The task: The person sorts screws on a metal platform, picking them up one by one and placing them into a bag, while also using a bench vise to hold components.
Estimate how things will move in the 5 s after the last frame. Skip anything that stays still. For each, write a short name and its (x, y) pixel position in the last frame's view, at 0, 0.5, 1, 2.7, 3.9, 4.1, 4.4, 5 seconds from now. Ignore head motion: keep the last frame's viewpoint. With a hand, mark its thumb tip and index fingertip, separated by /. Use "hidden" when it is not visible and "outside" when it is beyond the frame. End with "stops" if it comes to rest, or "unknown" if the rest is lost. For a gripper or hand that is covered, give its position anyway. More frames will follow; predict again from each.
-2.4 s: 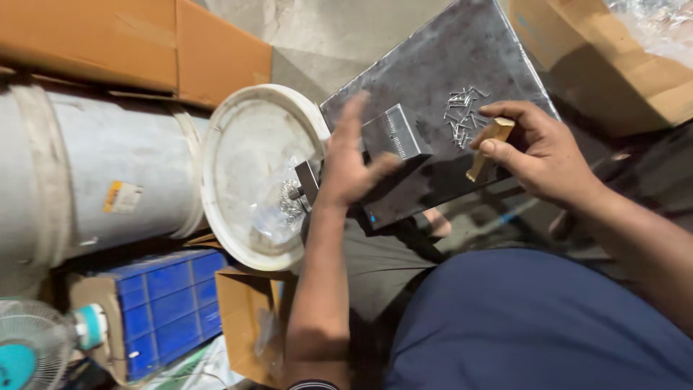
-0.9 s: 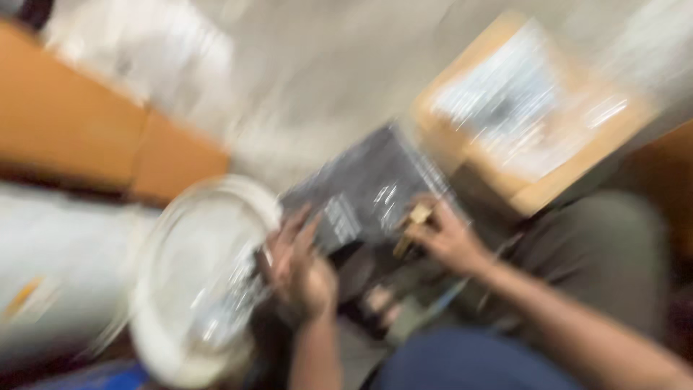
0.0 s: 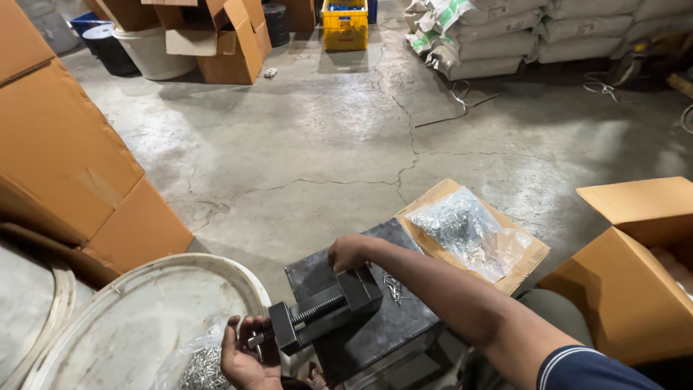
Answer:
steel bench vise: (325, 308) (317, 316) (308, 318) (322, 309) (325, 302) (324, 297) (318, 305) (323, 310)
left hand: (227, 331)/(237, 323) (202, 333)/(229, 314) (193, 329)/(226, 317) (308, 357)/(321, 352) (246, 351)/(241, 347) (236, 337)/(239, 331) (243, 342)/(258, 338) (264, 364)/(264, 361)
right hand: (335, 270)/(330, 265) (313, 300)/(329, 283) (312, 302)/(334, 294) (355, 251)/(346, 245) (363, 290)/(355, 268) (360, 299)/(354, 268) (359, 312)/(357, 267) (359, 315)/(356, 269)

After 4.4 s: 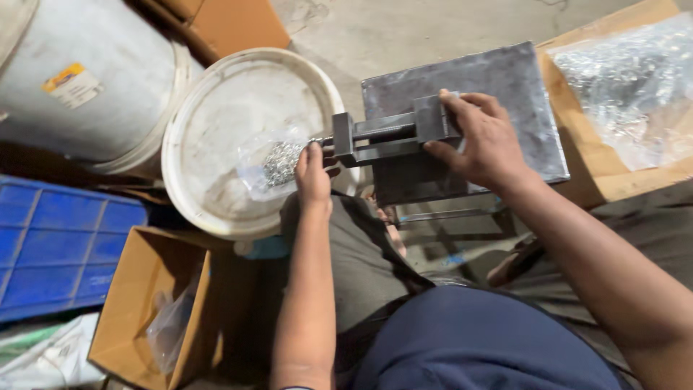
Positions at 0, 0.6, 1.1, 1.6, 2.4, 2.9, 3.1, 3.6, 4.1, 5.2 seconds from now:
handful of small screws: hidden hidden hidden (452, 166) (451, 170) (391, 191) (409, 217) (462, 215) (460, 224) hidden
left hand: (313, 145)/(328, 147) (326, 168)/(328, 167) (427, 153)/(453, 147) (435, 153)/(459, 148) (444, 159)/(450, 162) (385, 173)/(394, 176) (402, 194)/(412, 200) (450, 199)/(460, 193) (456, 206)/(468, 212) (446, 228)/(447, 233)
right hand: (432, 147)/(447, 92) (429, 149)/(445, 94) (439, 168)/(447, 105) (475, 190)/(484, 141) (494, 178)/(498, 159) (465, 179)/(468, 160) (445, 182)/(451, 155) (452, 190)/(450, 174) (486, 233)/(484, 219) (467, 277)/(465, 269)

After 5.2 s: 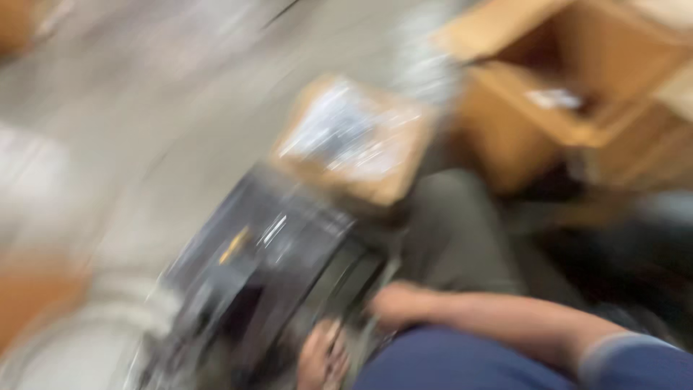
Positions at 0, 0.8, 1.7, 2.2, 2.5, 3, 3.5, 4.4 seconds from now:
steel bench vise: (200, 330) (200, 330) (200, 330) (200, 330) (216, 298) stops
left hand: (327, 314)/(331, 317) outside outside (196, 386)/(200, 389) (123, 384)/(136, 380) (147, 368)/(136, 361) (156, 374)/(142, 372) (164, 384)/(148, 382)
right hand: (381, 326)/(376, 320) (386, 316)/(383, 301) (327, 240)/(321, 233) (299, 228)/(296, 217) (300, 232)/(298, 223) stops

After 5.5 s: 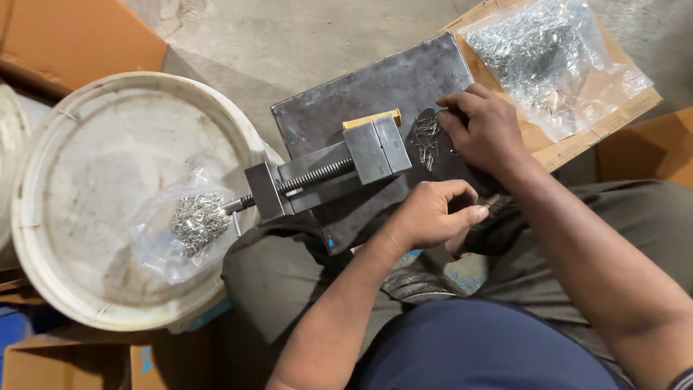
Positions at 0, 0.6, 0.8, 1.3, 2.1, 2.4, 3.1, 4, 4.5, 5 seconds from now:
a few small screws: (427, 135) (443, 127) (446, 155) (438, 168) (407, 176) (395, 179) hidden (369, 127) (353, 155) (366, 135)
left hand: (484, 212)/(478, 204) (452, 175)/(457, 175) (444, 170)/(450, 167) (437, 172)/(447, 174) (417, 188)/(414, 184) (387, 184)/(395, 186) (352, 184)/(356, 187) (324, 145)/(335, 155) (342, 155)/(352, 162) (323, 148)/(337, 153)
right hand: (444, 116)/(443, 104) (449, 127)/(455, 125) (453, 150)/(456, 149) (447, 165)/(449, 163) (422, 181)/(426, 172) (405, 188)/(403, 178) (407, 163)/(407, 150) (378, 132)/(371, 120) (368, 157)/(364, 148) (382, 140)/(380, 131)

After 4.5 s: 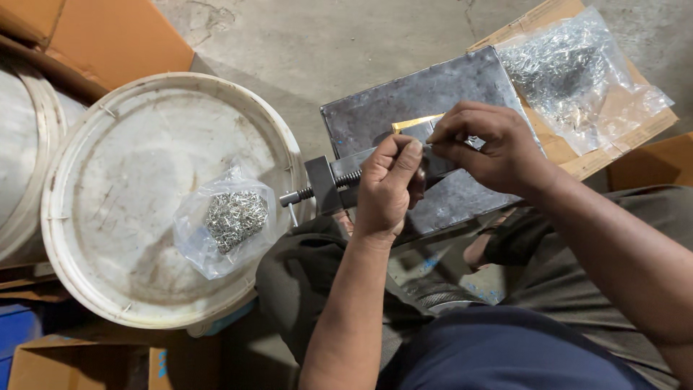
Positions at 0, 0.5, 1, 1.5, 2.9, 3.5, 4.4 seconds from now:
a few small screws: (427, 144) (436, 127) (434, 131) hidden (434, 129) (436, 130) hidden
left hand: (414, 145)/(423, 153) (398, 137)/(410, 142) (385, 142)/(399, 138) (391, 152)/(403, 147) (394, 141)/(406, 138) (396, 143)/(406, 138) (394, 151)/(405, 147)
right hand: (439, 147)/(438, 138) (450, 133)/(449, 124) (452, 136)/(449, 122) (409, 168)/(409, 152) (456, 128)/(455, 127) (452, 131)/(461, 126) (412, 164)/(417, 151)

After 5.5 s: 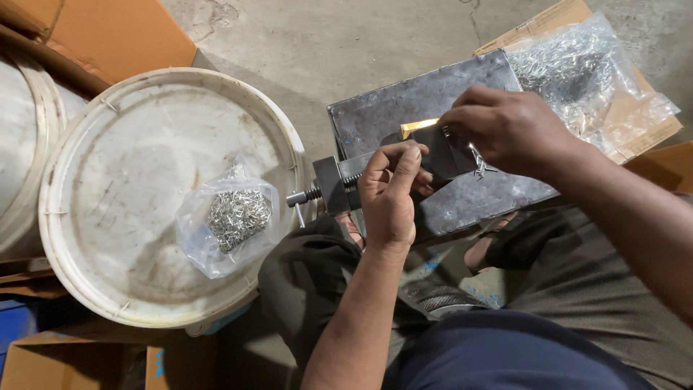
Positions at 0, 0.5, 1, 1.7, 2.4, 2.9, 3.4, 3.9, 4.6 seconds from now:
steel bench vise: (366, 177) (395, 169) (396, 169) (386, 169) (383, 169) (376, 174) (356, 178) (378, 170) (384, 168)
left hand: (412, 150)/(420, 149) (295, 189)/(281, 184) (315, 193)/(273, 175) (287, 166)/(289, 169) (286, 168)/(292, 170) (270, 169)/(280, 178) (268, 170)/(282, 186) (276, 166)/(287, 182) (282, 161)/(296, 181)
right hand: (450, 128)/(448, 120) (540, 135)/(537, 124) (535, 153)/(536, 144) (533, 154)/(533, 146) (530, 156)/(531, 146) (525, 157)/(530, 148) stops

